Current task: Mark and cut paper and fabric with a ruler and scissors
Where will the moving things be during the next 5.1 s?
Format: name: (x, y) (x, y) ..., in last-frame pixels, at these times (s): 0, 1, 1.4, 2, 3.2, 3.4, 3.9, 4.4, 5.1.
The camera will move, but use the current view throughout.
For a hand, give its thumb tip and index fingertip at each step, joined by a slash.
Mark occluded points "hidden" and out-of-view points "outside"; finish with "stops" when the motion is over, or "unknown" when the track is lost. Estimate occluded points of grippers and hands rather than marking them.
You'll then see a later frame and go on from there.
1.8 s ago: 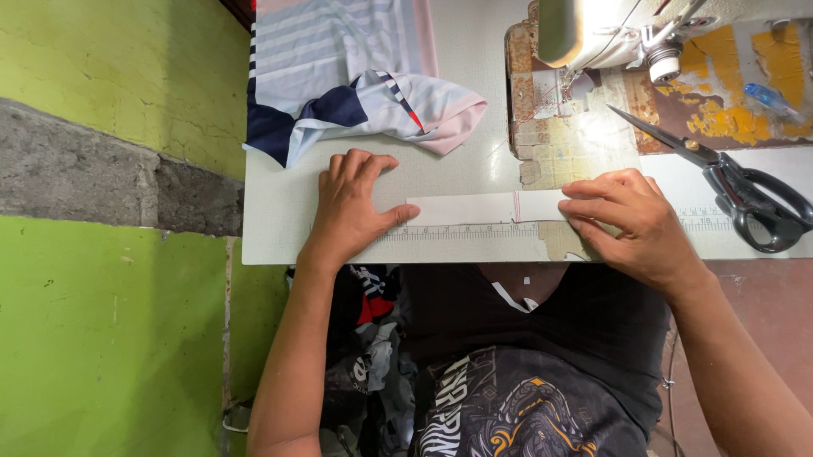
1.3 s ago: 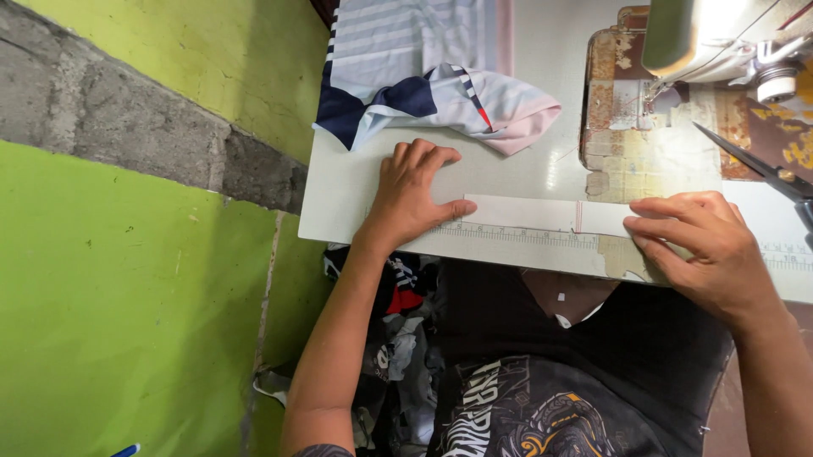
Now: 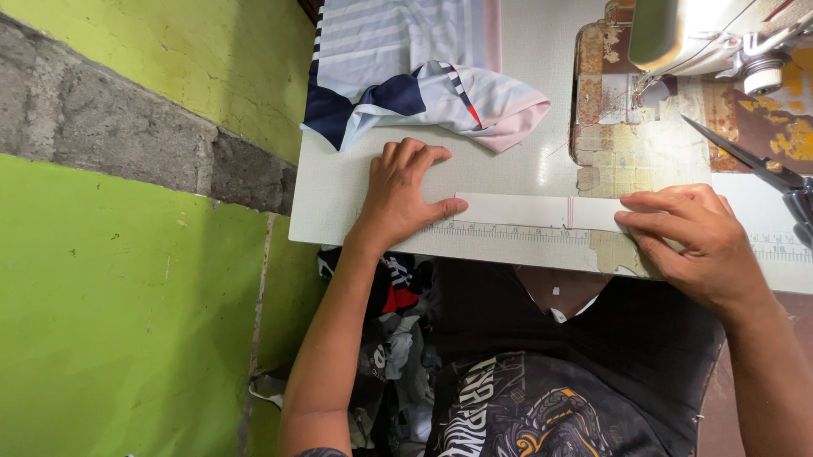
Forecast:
white fabric strip: (572, 212) (523, 209) (472, 209) (465, 211) (468, 205) (468, 205) (468, 204) (466, 206) (491, 210)
left hand: (465, 205)/(448, 159) (420, 201)/(400, 157) (377, 203)/(349, 160) (370, 202)/(345, 160) (373, 197)/(347, 156) (373, 197)/(348, 156) (374, 197)/(347, 154) (371, 197)/(346, 156) (483, 210)/(492, 214)
right hand: (636, 232)/(620, 221) (586, 231)/(567, 217) (534, 224)/(519, 214) (526, 227)/(512, 218) (528, 218)/(517, 212) (532, 218)/(518, 213) (531, 217)/(517, 213) (527, 216)/(516, 214) (535, 219)/(525, 218)

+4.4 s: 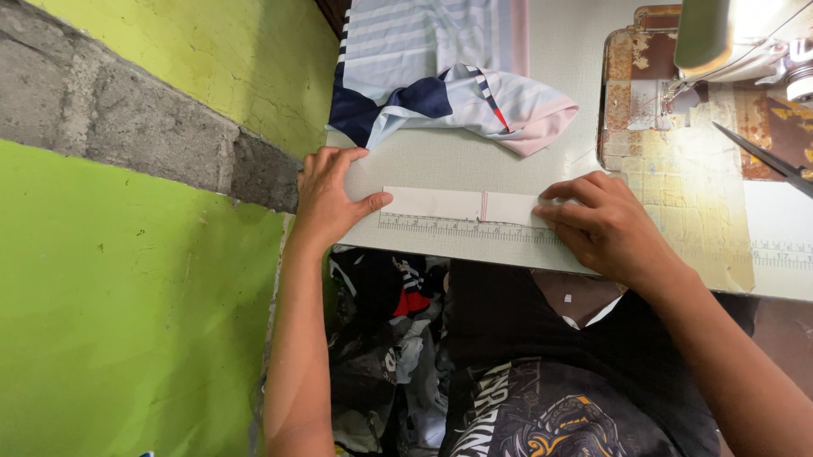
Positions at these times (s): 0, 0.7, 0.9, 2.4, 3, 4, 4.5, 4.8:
white fabric strip: (485, 207) (511, 211) (519, 212) (511, 225) (506, 231) stops
blue and clear pen: hidden hidden outside (752, 347) (607, 270) (607, 269) (637, 260) (660, 273)
left hand: (391, 196)/(366, 156) (503, 211)/(513, 216) (505, 214)/(509, 213) (524, 214)/(523, 221) (517, 225)/(523, 230) stops
right hand: (548, 218)/(536, 216) (555, 222)/(545, 220) (557, 223)/(545, 222) (662, 309)/(670, 288) (553, 248)/(548, 244) (556, 248)/(547, 242) (580, 237)/(575, 230) (587, 249)/(595, 238)

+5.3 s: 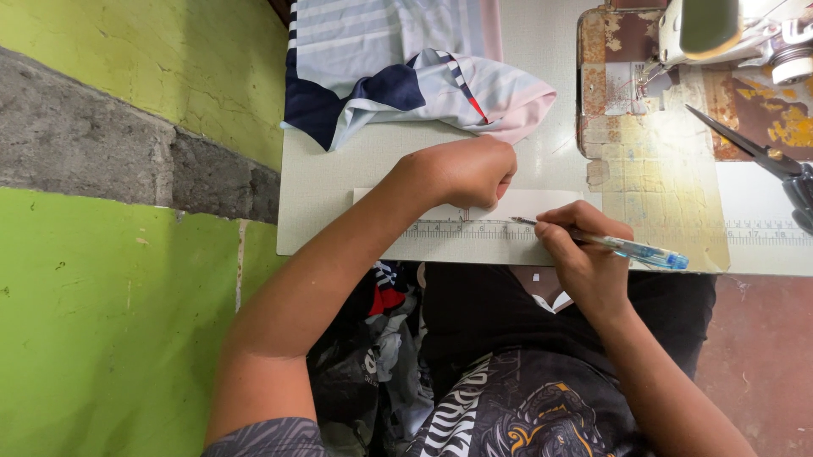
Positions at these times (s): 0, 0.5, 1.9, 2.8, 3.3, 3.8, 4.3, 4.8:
white fabric strip: (466, 211) (466, 212) (465, 211) (465, 211) (460, 194) (454, 186) (464, 193) (471, 202)
black tailor's scissors: (780, 164) (780, 164) (780, 164) (780, 164) (780, 164) (755, 169) (738, 173) (572, 340)
blue and clear pen: (600, 241) (598, 241) (602, 240) (596, 243) (677, 220) (775, 192) outside outside
left hand: (481, 205)/(486, 206) (482, 207)/(486, 206) (482, 208)/(484, 206) (481, 207)/(485, 206) (471, 185)/(477, 185) (475, 193)/(482, 170) (481, 178)/(469, 180) (510, 173)/(510, 178)
right hand: (537, 221)/(538, 217) (536, 222)/(534, 217) (540, 221)/(538, 218) (536, 221)/(534, 219) outside/(793, 216) unknown

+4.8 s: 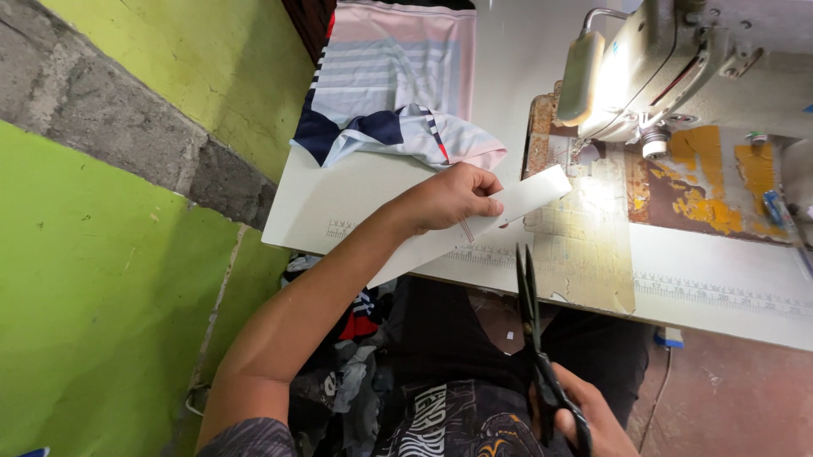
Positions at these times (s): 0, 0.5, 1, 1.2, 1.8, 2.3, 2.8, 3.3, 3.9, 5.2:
white fabric strip: (466, 230) (466, 232) (466, 232) (467, 232) (467, 231) (470, 228) (464, 223) (479, 211) (489, 210) (472, 219)
black tailor's scissors: (536, 355) (520, 326) (519, 325) (519, 326) (520, 324) (519, 325) (620, 341) (694, 231) (710, 181) (710, 181)
left hand: (501, 210)/(501, 214) (498, 210)/(500, 216) (498, 212)/(499, 216) (498, 213)/(499, 217) (497, 212)/(499, 216) (478, 219)/(499, 212) (467, 206)/(490, 211) (384, 179)/(394, 177) (400, 193)/(402, 176) (381, 205)/(389, 198)
right hand: (562, 410)/(541, 417) (532, 382)/(535, 388) (530, 379)/(533, 387) (528, 377)/(533, 385) (522, 374)/(530, 383) (522, 373)/(528, 382) (637, 402)/(633, 391) (722, 249)/(703, 254) (569, 261)/(553, 239) (564, 260)/(543, 242)

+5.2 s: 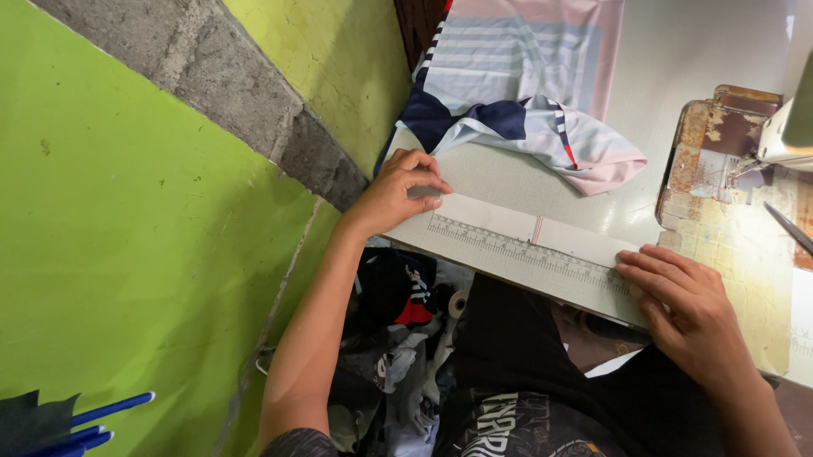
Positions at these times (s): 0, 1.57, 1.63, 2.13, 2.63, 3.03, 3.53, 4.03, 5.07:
white fabric strip: (539, 231) (560, 239) (561, 239) (560, 233) stops
blue and clear pen: hidden hidden hidden (704, 320) (687, 288) (702, 301) (675, 286) (664, 283) hidden
left hand: (440, 202)/(449, 195) (457, 211)/(464, 200) (457, 211)/(464, 201) (460, 205)/(469, 196) (462, 205)/(469, 196) (462, 206)/(468, 199) (460, 206)/(468, 201) (460, 206)/(466, 200) (461, 199)/(474, 189)

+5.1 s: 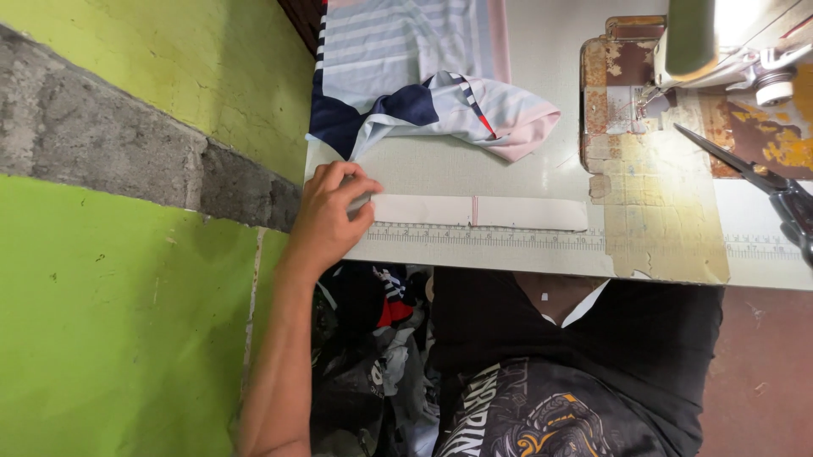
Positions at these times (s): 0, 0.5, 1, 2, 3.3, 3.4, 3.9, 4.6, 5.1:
white fabric strip: (476, 211) (502, 206) (504, 205) (519, 209) (518, 202) (519, 201) (520, 202) (518, 204) (502, 214)
black tailor's scissors: (772, 183) (772, 183) (781, 187) (598, 341) (579, 323) (579, 323) (583, 332) (575, 322) (586, 341)
left hand: (371, 206)/(381, 192) (496, 224)/(500, 198) (494, 215)/(497, 204) (532, 212)/(544, 198) (529, 204)/(535, 184) (528, 204)/(534, 184) (530, 207)/(537, 186) (527, 206)/(533, 187) (514, 221)/(531, 202)

